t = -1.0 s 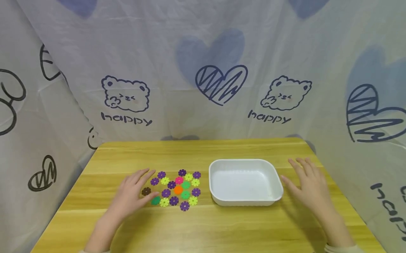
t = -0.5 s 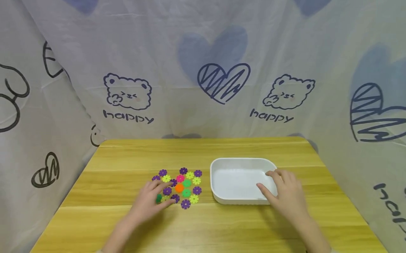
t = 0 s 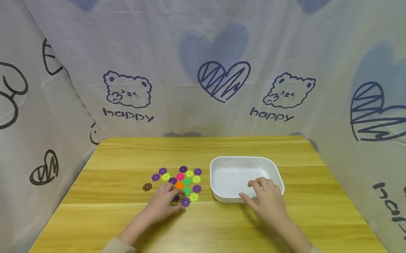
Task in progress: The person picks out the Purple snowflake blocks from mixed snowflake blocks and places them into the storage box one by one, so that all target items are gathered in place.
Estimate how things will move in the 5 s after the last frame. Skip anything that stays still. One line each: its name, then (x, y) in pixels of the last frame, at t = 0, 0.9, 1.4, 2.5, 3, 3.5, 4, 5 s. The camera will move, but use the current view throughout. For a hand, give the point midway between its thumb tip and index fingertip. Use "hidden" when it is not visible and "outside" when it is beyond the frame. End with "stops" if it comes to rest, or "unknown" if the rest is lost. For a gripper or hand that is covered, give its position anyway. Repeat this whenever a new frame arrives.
purple snowflake block: (185, 202) (186, 203) (190, 193) (234, 165) (252, 165) (258, 173) stops
left hand: (184, 198) (185, 198) (189, 190) (229, 163) (247, 162) (255, 164) (242, 161) (182, 178)

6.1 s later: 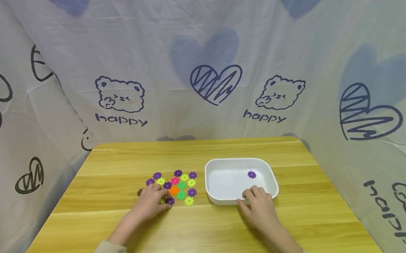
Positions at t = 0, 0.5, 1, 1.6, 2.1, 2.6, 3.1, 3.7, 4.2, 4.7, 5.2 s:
dark purple snowflake block: (170, 201) (170, 199) (171, 200) (180, 187) (203, 171) (225, 165) (239, 168) (245, 170) (241, 176) stops
left hand: (172, 199) (172, 197) (172, 197) (180, 187) (201, 171) (222, 165) (237, 165) (241, 166) (238, 162) (216, 163) (192, 174)

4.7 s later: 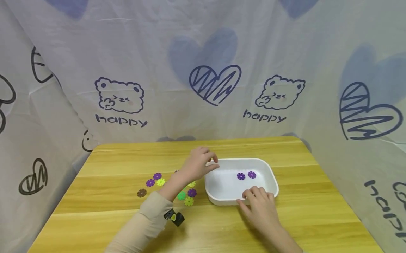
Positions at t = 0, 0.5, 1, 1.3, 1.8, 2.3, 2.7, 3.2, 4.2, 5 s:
purple snowflake block: (192, 193) (192, 193) (192, 193) (192, 193) (193, 192) (192, 190) (195, 178) (213, 167) (236, 170) (231, 175)
left hand: (216, 163) (192, 174) (190, 185) (191, 188) (193, 189) (190, 188) (194, 177) (209, 167) (231, 171) (225, 166)

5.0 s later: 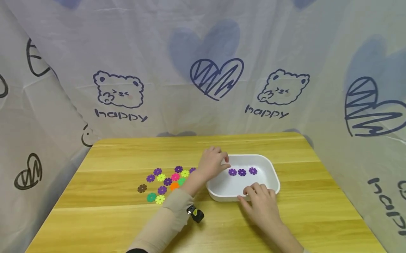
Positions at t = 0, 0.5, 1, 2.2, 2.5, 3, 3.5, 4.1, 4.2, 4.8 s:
purple snowflake block: (162, 190) (162, 190) (162, 190) (162, 190) (163, 189) (166, 186) (179, 175) (210, 164) (213, 164) (226, 166)
left hand: (226, 162) (206, 163) (180, 167) (164, 184) (164, 186) (165, 184) (178, 175) (206, 165) (209, 164) (221, 167)

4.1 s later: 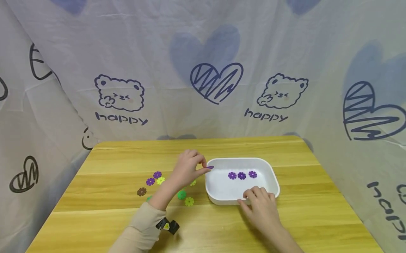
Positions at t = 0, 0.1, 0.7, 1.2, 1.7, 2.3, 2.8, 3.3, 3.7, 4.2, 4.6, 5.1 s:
purple snowflake block: (210, 167) (213, 167) (226, 169) (222, 177) stops
dark purple snowflake block: (167, 184) (167, 184) (167, 184) (167, 184) (167, 184) (167, 184) (167, 184) (167, 184) (168, 184) (170, 183) (171, 182) (187, 170)
left hand: (205, 168) (208, 167) (220, 170) (220, 169) (208, 167) (180, 169) (168, 172) (169, 180) (169, 181) (170, 181) (173, 180) (186, 169)

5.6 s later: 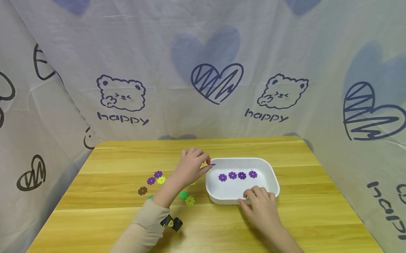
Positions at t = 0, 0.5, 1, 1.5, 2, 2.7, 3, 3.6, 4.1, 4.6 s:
dark purple snowflake block: (211, 165) (217, 170) (214, 176) stops
purple snowflake block: (151, 181) (151, 181) (151, 181) (151, 181) (151, 181) (151, 181) (151, 180) (151, 179) (163, 172) (187, 166)
left hand: (209, 165) (214, 168) (211, 167) (190, 168) (161, 171) (153, 177) (153, 177) (153, 177) (164, 172) (187, 166)

